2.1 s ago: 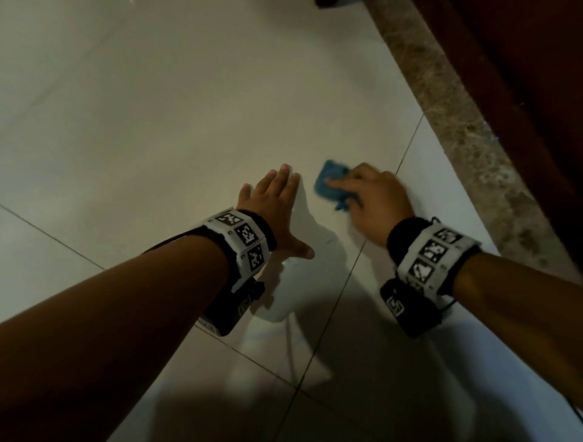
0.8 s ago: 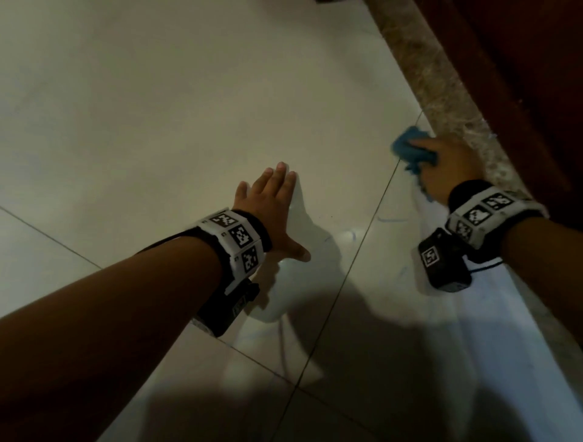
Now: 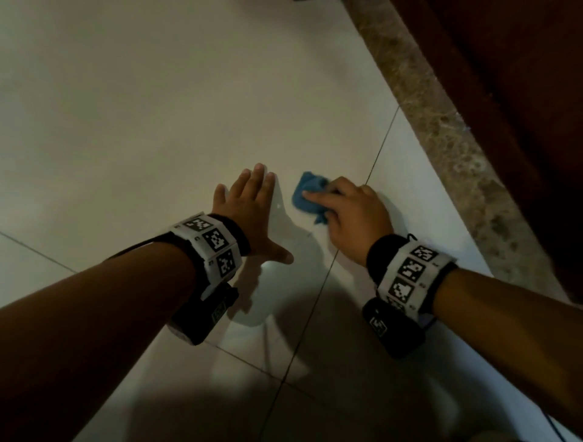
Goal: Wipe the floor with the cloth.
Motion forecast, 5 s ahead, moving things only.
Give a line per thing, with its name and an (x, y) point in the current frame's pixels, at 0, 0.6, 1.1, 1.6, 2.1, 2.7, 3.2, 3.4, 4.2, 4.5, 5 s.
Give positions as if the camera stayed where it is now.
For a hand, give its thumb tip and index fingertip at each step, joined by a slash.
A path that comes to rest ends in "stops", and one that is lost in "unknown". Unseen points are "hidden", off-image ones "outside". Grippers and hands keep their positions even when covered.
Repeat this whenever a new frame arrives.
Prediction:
blue cloth: (311, 194) (320, 195) (289, 204) (274, 192) (320, 192) (305, 191) (331, 195) (386, 172) (348, 199) (348, 209) (326, 223)
left hand: (294, 258)/(270, 171) (290, 261)/(269, 174) (280, 269)/(266, 180) (269, 270)/(253, 179) (263, 271)/(256, 177) (290, 284)/(279, 190) (291, 288)/(282, 188) (290, 288)/(280, 189) (290, 289)/(278, 194) stops
right hand: (332, 209)/(309, 190) (341, 207)/(319, 188) (307, 215)/(283, 201) (297, 200)/(272, 196) (336, 216)/(318, 192) (317, 201)/(306, 181) (354, 203)/(332, 183) (391, 189)/(381, 167) (367, 213)/(348, 191) (360, 229)/(344, 203) (341, 241)/(327, 215)

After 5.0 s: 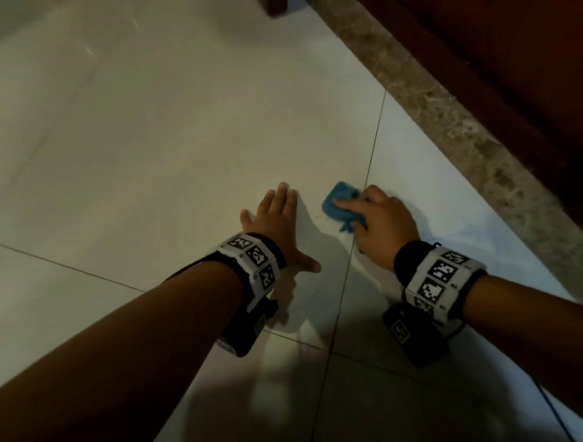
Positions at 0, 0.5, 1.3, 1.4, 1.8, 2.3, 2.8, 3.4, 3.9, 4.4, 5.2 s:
blue cloth: (341, 204) (303, 216) (306, 196) (291, 231) (299, 208) (323, 182) (317, 193) (312, 194) (315, 192) (276, 200) (187, 252)
left hand: (320, 269)/(292, 189) (309, 270)/(277, 193) (302, 272)/(275, 192) (303, 271)/(275, 193) (300, 274)/(274, 193) (300, 275)/(274, 192) (300, 275)/(273, 193) (295, 285)/(274, 199) (294, 285)/(274, 198) (258, 265)/(220, 194) (181, 363)/(119, 293)
right hand: (358, 218)/(340, 197) (319, 225)/(297, 211) (315, 204)/(301, 197) (310, 234)/(283, 228) (316, 213)/(292, 206) (331, 194)/(313, 181) (330, 205)/(307, 190) (322, 208)/(306, 191) (326, 202)/(306, 188) (281, 218)/(269, 193) (199, 254)/(183, 244)

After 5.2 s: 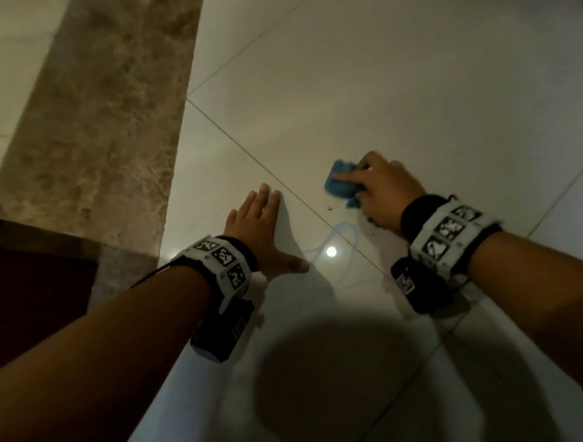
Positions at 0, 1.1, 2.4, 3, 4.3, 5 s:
blue cloth: (343, 181) (389, 171) (221, 177) (211, 188) (231, 201) (224, 262)
left hand: (306, 268)/(276, 188) (301, 275)/(276, 188) (224, 284)/(189, 205) (215, 283)/(177, 208) (231, 309)/(203, 219) (233, 311)/(205, 222)
right hand: (353, 187)/(341, 173) (402, 187)/(380, 169) (220, 180)/(223, 171) (219, 199)/(206, 187) (233, 205)/(224, 195) (238, 274)/(214, 260)

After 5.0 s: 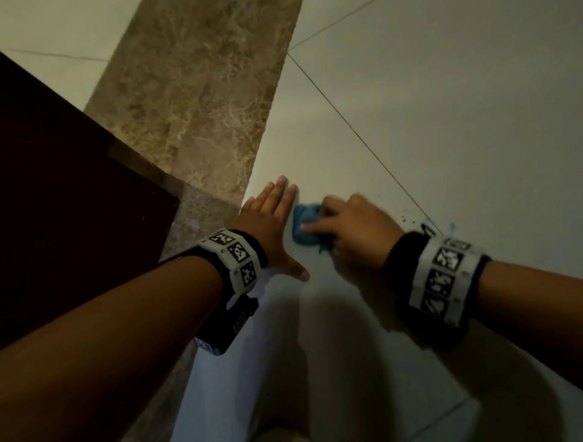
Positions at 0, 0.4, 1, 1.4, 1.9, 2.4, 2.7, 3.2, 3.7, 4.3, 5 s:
blue cloth: (310, 226) (320, 204) (328, 216) (356, 216) (360, 237) (353, 249) (367, 212) (383, 217) (409, 240) (420, 249) (491, 193)
left hand: (309, 276)/(293, 182) (309, 278)/(294, 183) (331, 280)/(315, 181) (350, 284)/(341, 187) (349, 284)/(342, 187) (347, 284)/(341, 187) (348, 284)/(342, 187) (361, 288)/(354, 187) (384, 297)/(387, 196) stops
right hand: (321, 241)/(299, 222) (322, 220)/(316, 205) (344, 214)/(325, 199) (365, 226)/(347, 209) (373, 244)/(347, 227) (369, 251)/(344, 233) (376, 223)/(359, 206) (405, 229)/(375, 212) (426, 251)/(401, 231) (443, 253)/(414, 234) (498, 214)/(479, 189)

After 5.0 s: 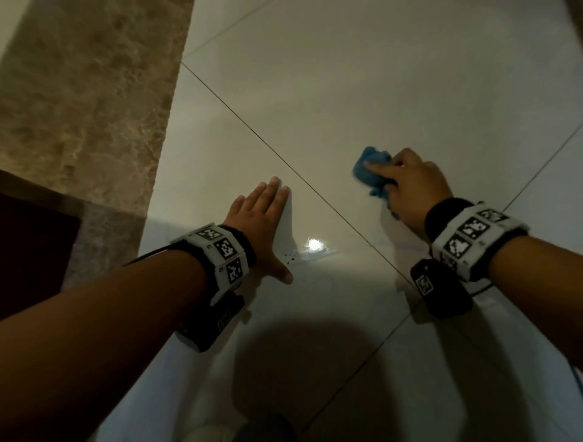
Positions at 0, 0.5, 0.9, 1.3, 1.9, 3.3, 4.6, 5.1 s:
blue cloth: (373, 170) (379, 185) (414, 173) (399, 189) (436, 189) (469, 194) (417, 203) (411, 198)
left hand: (292, 279)/(284, 184) (314, 274)/(304, 177) (338, 283)/(336, 187) (336, 283)/(335, 188) (334, 284)/(334, 188) (374, 284)/(369, 190) (402, 195)/(406, 149) (381, 182)/(386, 174)
right hand: (381, 187)/(363, 167) (388, 201)/(369, 184) (426, 188)/(406, 168) (416, 199)/(394, 182) (445, 207)/(424, 184) (480, 212)/(461, 187) (440, 200)/(431, 167) (448, 196)/(460, 170)

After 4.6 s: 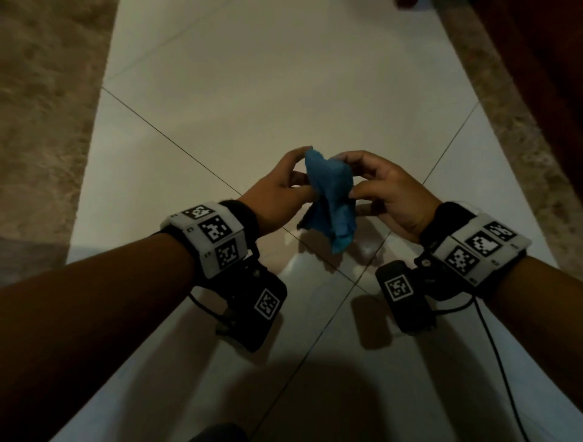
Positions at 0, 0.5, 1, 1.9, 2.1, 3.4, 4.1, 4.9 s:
blue cloth: (329, 198) (325, 194) (321, 192) (348, 168) (330, 221) (380, 178) (358, 201) (405, 189)
left hand: (315, 192)/(315, 152) (297, 183)/(299, 175) (314, 194)/(308, 160) (311, 186)/(304, 169) (299, 185)/(290, 165) (314, 268)/(305, 189) (313, 270)/(306, 189) (334, 284)/(333, 198)
right hand: (346, 193)/(332, 164) (355, 189)/(359, 165) (326, 189)/(330, 166) (354, 185)/(356, 161) (341, 221)/(338, 221) (375, 191)/(371, 170) (365, 206)/(360, 191) (410, 198)/(401, 178)

